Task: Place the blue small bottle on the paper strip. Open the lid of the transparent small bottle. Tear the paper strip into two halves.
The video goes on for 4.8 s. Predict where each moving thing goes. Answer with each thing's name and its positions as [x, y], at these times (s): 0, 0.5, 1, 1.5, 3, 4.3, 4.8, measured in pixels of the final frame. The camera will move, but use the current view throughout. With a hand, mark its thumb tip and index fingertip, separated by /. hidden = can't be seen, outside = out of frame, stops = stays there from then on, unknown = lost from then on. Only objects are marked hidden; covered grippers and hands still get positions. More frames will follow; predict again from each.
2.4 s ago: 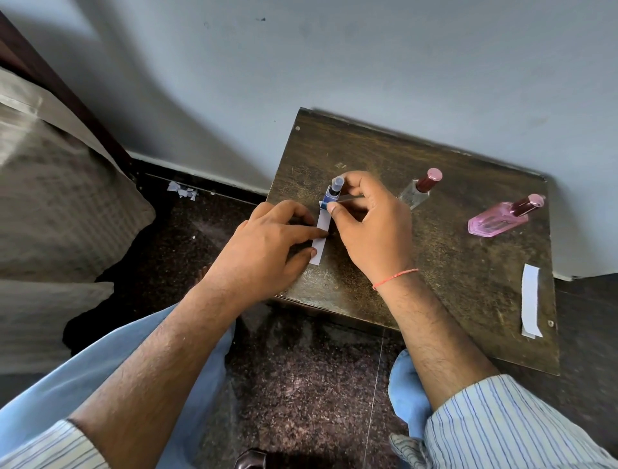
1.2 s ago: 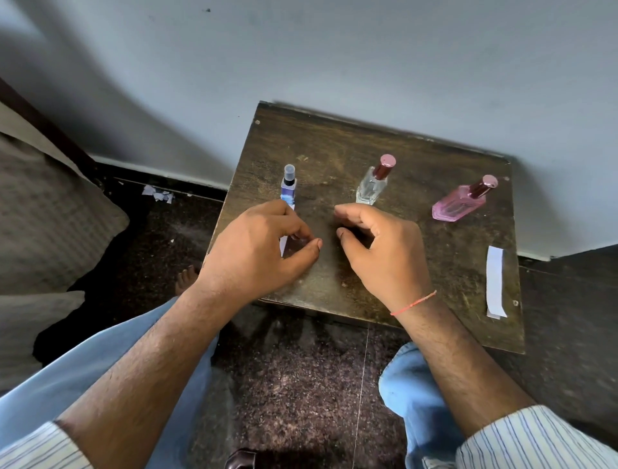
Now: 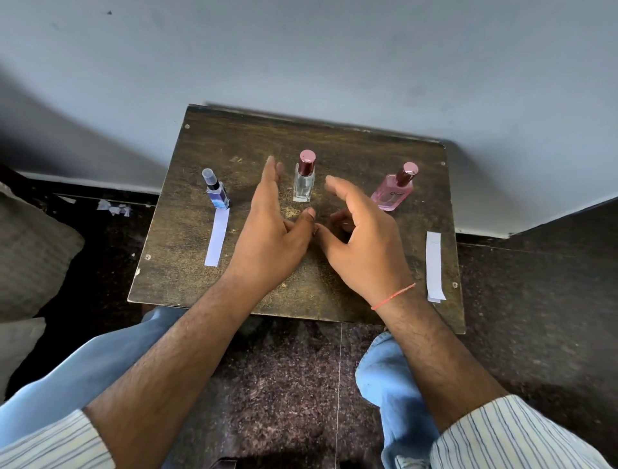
small clear glass bottle: [303, 185] [299, 202] [295, 219] [282, 232] [310, 239] stops
metallic pink bottle cap: [307, 161] [304, 184] [300, 206] [322, 178] [304, 207] stops
stack of white paper strips: [435, 267] [435, 267] [435, 267] [435, 267] hidden [404, 253] [340, 286]
left hand: [310, 211]/[271, 157] [306, 207]/[304, 180] [295, 231]/[302, 206] [292, 246]/[288, 221] [309, 255]/[313, 230] [316, 246]/[298, 228] [314, 293]/[324, 276]
right hand: [317, 227]/[332, 178] [319, 225]/[323, 176] [301, 214]/[307, 199] [322, 188]/[325, 172] [354, 230]/[370, 239] [400, 238]/[428, 218] [338, 263]/[376, 242]

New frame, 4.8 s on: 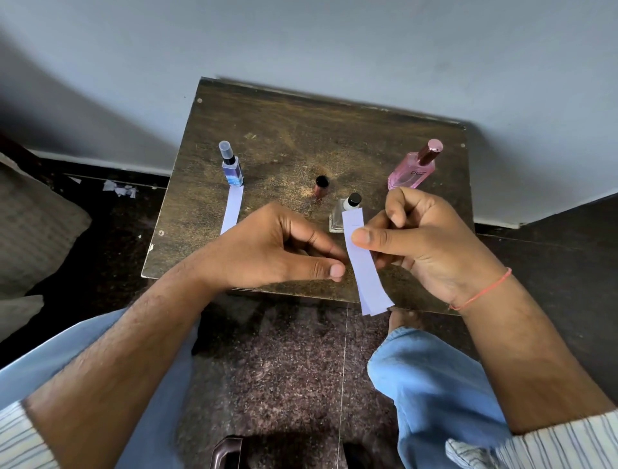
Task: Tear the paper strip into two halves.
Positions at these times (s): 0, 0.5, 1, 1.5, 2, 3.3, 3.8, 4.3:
stack of white paper strips: [363, 263] [355, 257] [342, 252] [333, 255] [322, 266] [300, 245] [353, 227] [440, 242]
white paper strip: hidden hidden hidden [321, 273] [309, 257] hidden [295, 215] [299, 210]
left hand: [334, 271]/[342, 255] [332, 263]/[341, 245] [331, 253]/[330, 252] [323, 262]/[317, 262] [301, 252]/[303, 251] [274, 205]/[284, 196] [291, 203]/[297, 197] [297, 193]/[303, 174]
right hand: [362, 240]/[401, 220] [352, 232]/[395, 215] [357, 243]/[384, 222] [345, 250]/[361, 225] [328, 256]/[355, 229] [298, 212]/[323, 195] [369, 189]/[389, 168] [433, 218]/[432, 205]

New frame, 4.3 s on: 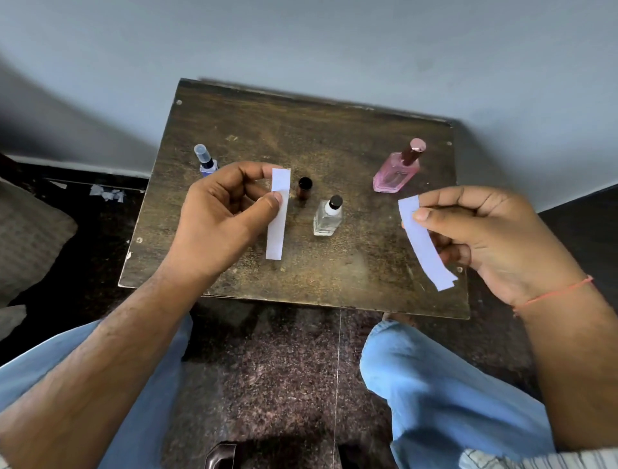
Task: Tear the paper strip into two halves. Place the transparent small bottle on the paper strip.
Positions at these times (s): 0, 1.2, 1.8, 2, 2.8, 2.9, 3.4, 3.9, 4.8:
small clear glass bottle: [327, 218] [327, 218] [358, 210] [357, 220] [356, 217] [355, 216] [355, 214] [356, 219] [349, 203]
white paper strip: [278, 214] [290, 211] [284, 216] [283, 217] [292, 225] [294, 227] [294, 228] [293, 228] [276, 225]
left hand: [276, 196]/[281, 176] [294, 206]/[304, 196] [292, 212]/[292, 171] [291, 212]/[291, 168] [297, 225]/[292, 162] [298, 227]/[294, 162] [300, 230]/[297, 164] [300, 230]/[297, 164] [281, 224]/[282, 173]
right hand: [416, 219]/[415, 206] [337, 232]/[345, 193] [357, 190]/[326, 182] [358, 180]/[312, 198] [333, 180]/[325, 231] [333, 183]/[336, 234] [332, 186]/[339, 233] [331, 195]/[340, 237] [316, 201]/[330, 198]

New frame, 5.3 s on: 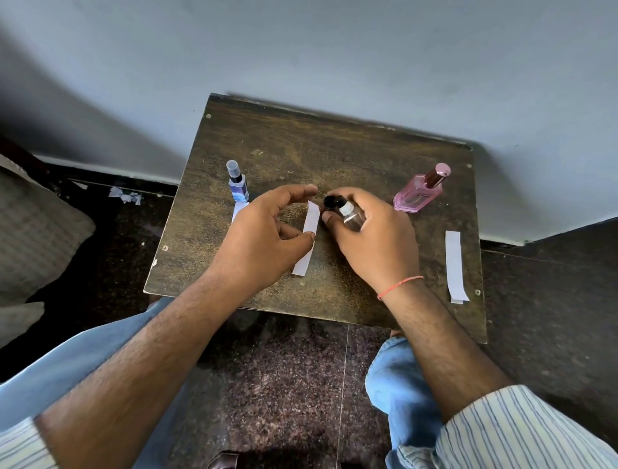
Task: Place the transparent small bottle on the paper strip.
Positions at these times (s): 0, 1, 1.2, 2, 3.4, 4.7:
small clear glass bottle: [352, 216] [386, 225] [383, 225] [381, 225] [354, 235] [344, 218]
metallic pink bottle cap: [330, 204] [364, 206] [361, 207] [358, 208] [313, 214] [330, 198]
white paper strip: [307, 238] [319, 239] [321, 239] stops
left hand: [309, 234]/[313, 187] [320, 241]/[319, 199] [321, 240]/[317, 205] [328, 242]/[325, 207] [316, 224]/[315, 200] [332, 235]/[335, 188]
right hand: [328, 210]/[333, 193] [363, 211]/[368, 195] [360, 212]/[365, 196] [359, 213]/[363, 197] [323, 228]/[332, 201] [331, 224]/[337, 210]

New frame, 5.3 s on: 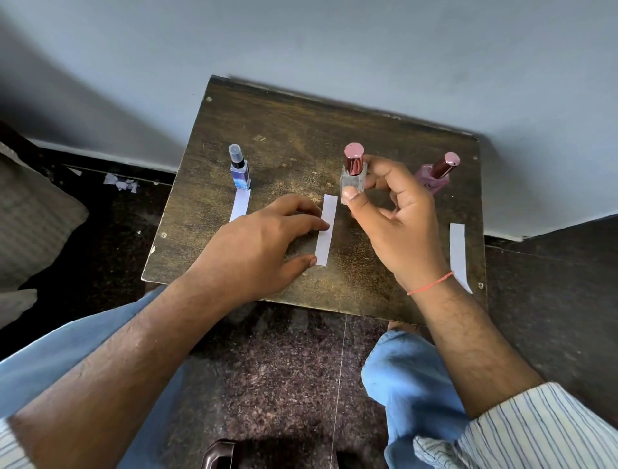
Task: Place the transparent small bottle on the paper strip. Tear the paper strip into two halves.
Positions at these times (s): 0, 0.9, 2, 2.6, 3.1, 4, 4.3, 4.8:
small clear glass bottle: [352, 183] [336, 189] stops
metallic pink bottle cap: [353, 159] [349, 171] [345, 167] stops
stack of white paper strips: [459, 257] [459, 257] hidden [473, 265] [456, 280] [394, 267] [388, 279] [381, 268]
white paper strip: [325, 230] [349, 228] stops
left hand: [318, 258]/[331, 222] [321, 254]/[336, 223] [375, 249]/[368, 253] [413, 258]/[409, 256] [413, 265]/[422, 256] [363, 280]/[379, 275] [376, 270]/[381, 268] [377, 253]/[376, 250]
right hand: [348, 192]/[353, 171] [339, 197]/[345, 171] [382, 214]/[386, 202] [463, 245]/[487, 220] [461, 260]/[486, 236] [406, 249]/[405, 234] [396, 247]/[391, 237] [392, 241]/[391, 239]

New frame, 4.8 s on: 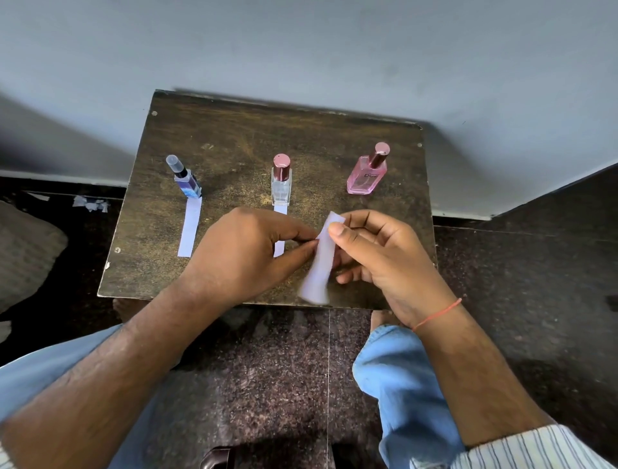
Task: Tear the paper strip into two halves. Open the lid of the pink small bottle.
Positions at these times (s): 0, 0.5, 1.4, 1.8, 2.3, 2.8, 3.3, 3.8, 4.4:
stack of white paper strips: [323, 258] [337, 269] [347, 260] [387, 242] [404, 236] [424, 243] [416, 248] stops
white paper strip: hidden hidden hidden [308, 219] [318, 243] stops
metallic pink bottle cap: [379, 155] [379, 155] [379, 155] [379, 155] [379, 155] [379, 155] [379, 155] [379, 154] [403, 138]
left hand: [317, 244]/[319, 242] [313, 245]/[326, 233] [317, 226]/[330, 218] [308, 207]/[313, 198] [320, 222]/[333, 209] [321, 231]/[334, 215] [316, 230]/[327, 216] stops
right hand: [333, 232]/[335, 230] [327, 242]/[332, 225] [338, 237]/[333, 204] [363, 221]/[359, 191] [392, 218]/[397, 209] [421, 222]/[425, 218] [433, 202]/[439, 194] [375, 164]/[384, 144] [391, 147]/[395, 132]

